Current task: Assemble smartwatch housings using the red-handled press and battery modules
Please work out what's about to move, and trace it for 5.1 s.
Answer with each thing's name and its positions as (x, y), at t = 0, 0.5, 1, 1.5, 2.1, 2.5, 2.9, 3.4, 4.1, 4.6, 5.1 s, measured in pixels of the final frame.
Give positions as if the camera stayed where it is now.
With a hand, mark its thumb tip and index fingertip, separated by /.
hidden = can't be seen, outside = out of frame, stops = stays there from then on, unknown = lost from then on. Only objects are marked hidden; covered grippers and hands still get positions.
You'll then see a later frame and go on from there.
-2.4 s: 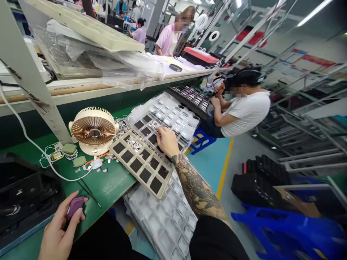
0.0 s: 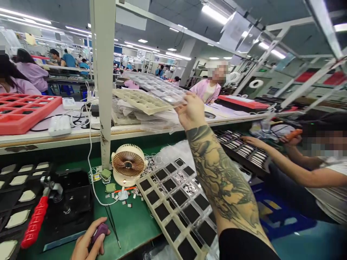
clear plastic tray: (156, 88) (139, 95) (136, 92) hidden hidden hidden hidden hidden hidden hidden hidden
purple watch housing: (100, 232) (97, 233) (97, 234) (99, 235) (98, 243) (95, 241) (94, 242) (64, 238) (55, 252) outside (68, 216)
cream watch housing: hidden hidden hidden hidden hidden hidden hidden hidden (33, 222) (59, 212) (106, 211)
left hand: (102, 231)/(106, 218) (101, 233)/(103, 220) (99, 239)/(100, 221) (101, 235)/(105, 227) (103, 241)/(106, 238) (100, 241)/(102, 240) (97, 242)/(100, 239) (65, 239)/(74, 220) outside/(64, 234) outside/(57, 252) (70, 216)/(64, 212)
right hand: (180, 95)/(188, 91) (165, 93)/(166, 98) (191, 188)/(188, 187) (185, 196)/(183, 194) (106, 236)/(99, 235) (95, 253)/(96, 232) (99, 242)/(95, 228) (58, 230)/(56, 202) (65, 219)/(52, 214) (69, 217)/(62, 209) (113, 215)/(110, 200)

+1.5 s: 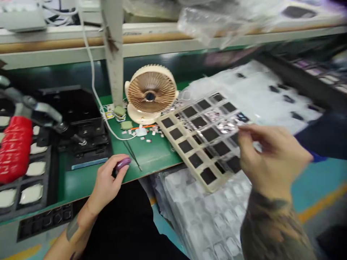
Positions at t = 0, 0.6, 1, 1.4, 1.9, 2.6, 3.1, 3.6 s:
purple watch housing: (123, 165) (123, 170) (120, 169) (119, 170) (89, 166) (83, 175) (82, 185) (89, 150)
cream watch housing: hidden hidden hidden hidden hidden (46, 154) (79, 147) (127, 146)
left hand: (125, 165)/(127, 159) (127, 169)/(130, 167) (124, 169)/(126, 168) (122, 170)/(124, 168) (90, 167)/(95, 154) (84, 181)/(88, 163) (88, 195)/(85, 175) (91, 150)/(85, 147)
right hand: (236, 132)/(233, 129) (130, 166)/(124, 165) (122, 176)/(120, 163) (124, 170)/(118, 161) (67, 164)/(43, 130) (78, 153)/(57, 147) (91, 151)/(81, 145) (135, 150)/(130, 137)

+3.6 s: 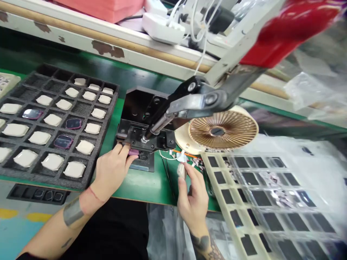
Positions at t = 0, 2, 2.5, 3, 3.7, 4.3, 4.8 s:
red-handled press lever: (290, 30) hidden (206, 150) stops
cream watch housing: (181, 170) (79, 107) stops
purple watch housing with yellow battery: (74, 123) (74, 123) (78, 119) (134, 179) (138, 171) (135, 167) (133, 165)
black tweezers: (169, 177) (169, 177) (169, 177) (171, 173) (193, 200) (164, 181) (165, 180)
left hand: (136, 154)/(129, 147) (78, 108)/(81, 103) (75, 120)/(72, 119) (133, 181)/(132, 163) (140, 173)/(138, 160) (138, 169)/(139, 159) (136, 168)/(137, 158)

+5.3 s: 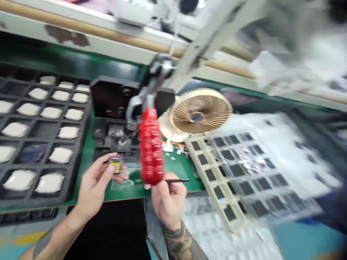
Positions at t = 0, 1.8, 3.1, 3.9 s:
purple watch housing with yellow battery: (115, 165) hidden (123, 180) (123, 176)
black tweezers: (165, 181) (157, 167) stops
right hand: (160, 181)/(155, 179) (256, 156)/(251, 151) (129, 185)/(126, 174) (156, 214)/(159, 201)

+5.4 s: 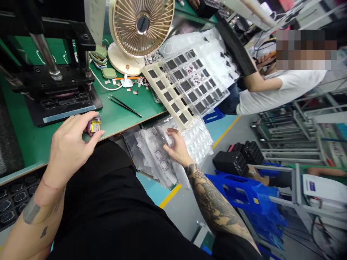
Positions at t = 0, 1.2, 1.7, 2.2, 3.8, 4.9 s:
purple watch housing with yellow battery: (94, 126) hidden (138, 144) (157, 129) (154, 128) (177, 151)
clear parts tray with white foam sheet: (182, 144) (184, 145) (193, 143) (188, 145) (198, 175) hidden
right hand: (165, 144)/(165, 135) (163, 142)/(162, 131) (175, 146)/(183, 140) (208, 151)/(209, 152) (219, 189)/(219, 187) unknown

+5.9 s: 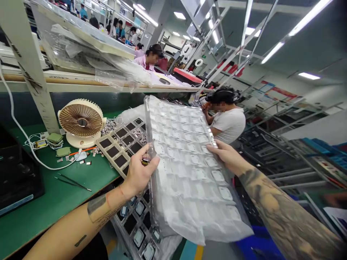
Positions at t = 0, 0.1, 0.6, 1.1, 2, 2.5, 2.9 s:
purple watch housing with yellow battery: (145, 159) (144, 159) hidden hidden (142, 135) (138, 186) (105, 217)
clear parts tray with white foam sheet: (190, 170) (178, 158) (157, 131) (151, 122) (161, 122) stops
left hand: (159, 156)/(155, 144) (158, 155)/(152, 142) (156, 139)/(144, 132) unknown
right hand: (204, 145)/(208, 140) (189, 133)/(190, 131) (164, 115)/(167, 114) (167, 157)/(169, 137) (177, 152)/(172, 143) (175, 169)/(177, 158) (157, 205)/(155, 199)

